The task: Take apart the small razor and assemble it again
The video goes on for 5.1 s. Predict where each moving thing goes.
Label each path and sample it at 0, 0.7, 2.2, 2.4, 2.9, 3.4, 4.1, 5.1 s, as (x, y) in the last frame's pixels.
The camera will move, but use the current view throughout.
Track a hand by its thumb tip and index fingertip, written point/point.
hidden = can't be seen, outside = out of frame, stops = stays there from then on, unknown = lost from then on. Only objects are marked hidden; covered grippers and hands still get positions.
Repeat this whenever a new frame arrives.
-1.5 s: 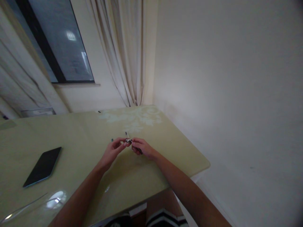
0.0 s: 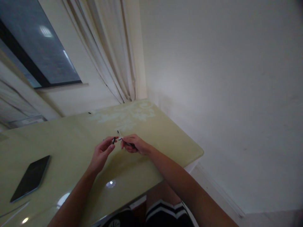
black and silver razor handle: (128, 144) (156, 126) (133, 138) (134, 140) (135, 139) (132, 143) stops
razor blade cartridge: (114, 141) (148, 131) stops
razor blade cartridge: (103, 142) (103, 142) (119, 139) (122, 141) (119, 138) (122, 141) stops
left hand: (116, 144)/(117, 138) (149, 133)/(145, 129) (123, 139)/(127, 139) (126, 142)/(129, 141) (122, 142)/(125, 135) (124, 144)/(125, 137) stops
right hand: (123, 138)/(122, 147) (157, 117)/(155, 120) (125, 140)/(129, 141) (126, 141)/(129, 143) (129, 137)/(127, 141) (126, 143)/(128, 149) stops

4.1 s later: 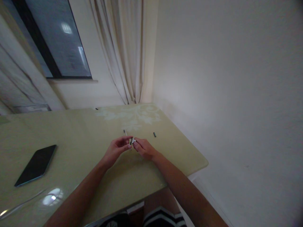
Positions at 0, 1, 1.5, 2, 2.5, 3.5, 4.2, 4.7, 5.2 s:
black and silver razor handle: (139, 144) (139, 144) (139, 145) (140, 144) (138, 142) (138, 143) (143, 137) (161, 134) (161, 134)
razor blade cartridge: (131, 141) (131, 141) (131, 141) (132, 141) (129, 138) (129, 140) (134, 133) (158, 127) (158, 128)
thin white brush with dark bristles: (126, 135) (126, 135) (126, 135) (126, 135) (126, 135) (126, 135) (126, 135) (125, 138) (137, 131)
left hand: (132, 145)/(132, 138) (131, 146)/(131, 138) (132, 147)/(132, 139) (133, 145)/(133, 138) (130, 142)/(130, 136) (131, 144)/(131, 137) (127, 138)/(126, 139) (128, 145)/(125, 150) (136, 140)/(132, 146)
right hand: (133, 143)/(134, 149) (133, 144)/(133, 148) (133, 145)/(133, 148) (133, 143)/(132, 148) (132, 142)/(132, 147) (133, 139)/(133, 147) (137, 135)/(136, 136) (159, 130)/(160, 131) (158, 123)/(157, 130)

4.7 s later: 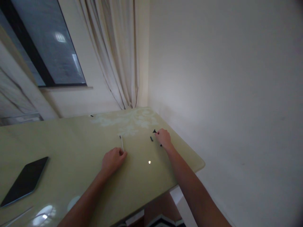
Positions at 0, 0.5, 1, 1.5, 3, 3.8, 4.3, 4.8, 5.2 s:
razor blade cartridge: (151, 139) (151, 139) (151, 139) (137, 143) (132, 143) (128, 142) stops
thin white brush with dark bristles: (122, 144) (140, 135) (170, 131) (150, 131) (139, 140) (136, 143) stops
left hand: (125, 151)/(123, 157) (133, 146)/(129, 152) (151, 142)/(148, 136) (138, 145)/(135, 140) (134, 145)/(131, 142) (130, 143)/(127, 139) stops
right hand: (156, 134)/(157, 135) (154, 127)/(154, 134) (163, 121)/(162, 130) (141, 134)/(141, 139) (141, 138)/(137, 142) (137, 142)/(137, 145) stops

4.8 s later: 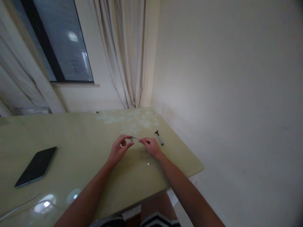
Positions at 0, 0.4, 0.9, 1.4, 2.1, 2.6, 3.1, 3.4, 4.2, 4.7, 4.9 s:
black and silver razor handle: (160, 139) (160, 139) (160, 139) (160, 139) (160, 139) (160, 139) (160, 139) (160, 139) (160, 139) (159, 139) (153, 138)
razor blade cartridge: (132, 140) (131, 139) (131, 139) (131, 140) (131, 139) (131, 139) (131, 139) (135, 143) (151, 140) (126, 140) (108, 144)
razor blade cartridge: (156, 132) (156, 132) (156, 132) (156, 132) (156, 132) (156, 132) (156, 132) (156, 132) (156, 132) (156, 132) (149, 132)
thin white brush with dark bristles: (140, 139) (140, 139) (140, 139) (140, 139) (139, 140) (140, 139) (139, 139) (154, 129) (165, 136) (167, 139) (167, 139)
left hand: (133, 142)/(131, 138) (132, 142)/(131, 138) (132, 142)/(131, 138) (132, 142)/(131, 138) (132, 141)/(130, 138) (132, 142)/(130, 138) (132, 142)/(130, 138) (136, 145)/(133, 141) (151, 142)/(148, 135) (125, 142)/(125, 139) (108, 145)/(107, 143)
right hand: (140, 139)/(140, 143) (140, 139)/(140, 142) (141, 139)/(140, 141) (140, 139)/(140, 141) (139, 139)/(139, 142) (140, 138)/(140, 141) (139, 139)/(139, 143) (154, 130)/(153, 135) (164, 135)/(164, 134) (159, 137)/(158, 136) (152, 138)/(151, 137)

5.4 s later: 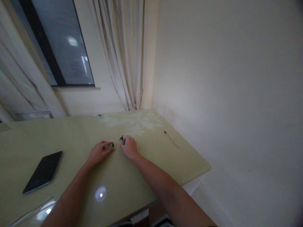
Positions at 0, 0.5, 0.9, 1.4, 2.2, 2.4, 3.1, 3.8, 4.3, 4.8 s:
black and silver razor handle: (124, 142) (122, 145) (122, 145) (122, 145) (148, 140) (144, 146) (161, 132) (163, 133) (152, 138) (142, 146)
razor blade cartridge: (113, 146) (114, 145) (113, 145) (113, 145) (114, 146) (114, 146) (114, 146) (114, 146) (115, 144) (135, 142)
razor blade cartridge: (121, 138) (121, 138) (121, 138) (121, 138) (145, 129) (135, 139) (147, 142) (156, 138) stops
thin white brush with dark bristles: (171, 139) (159, 138) (148, 136) (131, 145) (132, 140) stops
left hand: (113, 147)/(113, 144) (114, 147)/(113, 144) (114, 146)/(113, 144) (116, 145)/(113, 148) (142, 141)/(141, 145) (135, 141)/(134, 138) (148, 144)/(146, 141) (140, 142)/(138, 138) (116, 145)/(114, 143) (132, 145)/(134, 141)
right hand: (123, 144)/(123, 142) (163, 136)/(162, 134) (151, 141)/(148, 138) (132, 144)/(134, 141) (144, 134)/(141, 137) (139, 141)/(137, 146) (163, 123)/(157, 129) (166, 125)/(161, 130) (150, 130)/(146, 136) (138, 142)/(135, 150)

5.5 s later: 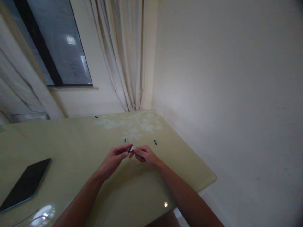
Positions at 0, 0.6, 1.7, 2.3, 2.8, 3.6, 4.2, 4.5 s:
black and silver razor handle: (139, 153) (139, 153) (139, 153) (139, 153) (139, 153) (140, 152) (143, 149) (144, 147)
left hand: (129, 153)/(132, 146) (129, 152)/(131, 146) (131, 154)/(132, 146) (131, 154)/(132, 146) (130, 151)/(131, 143) (132, 153)/(133, 144) (132, 154)/(132, 144) (134, 156)/(135, 145)
right hand: (135, 148)/(130, 157) (135, 148)/(130, 156) (135, 150)/(139, 158) (135, 151)/(132, 159) (136, 150)/(132, 157) (136, 150)/(133, 158) (136, 148)/(135, 152) (136, 149)/(135, 149)

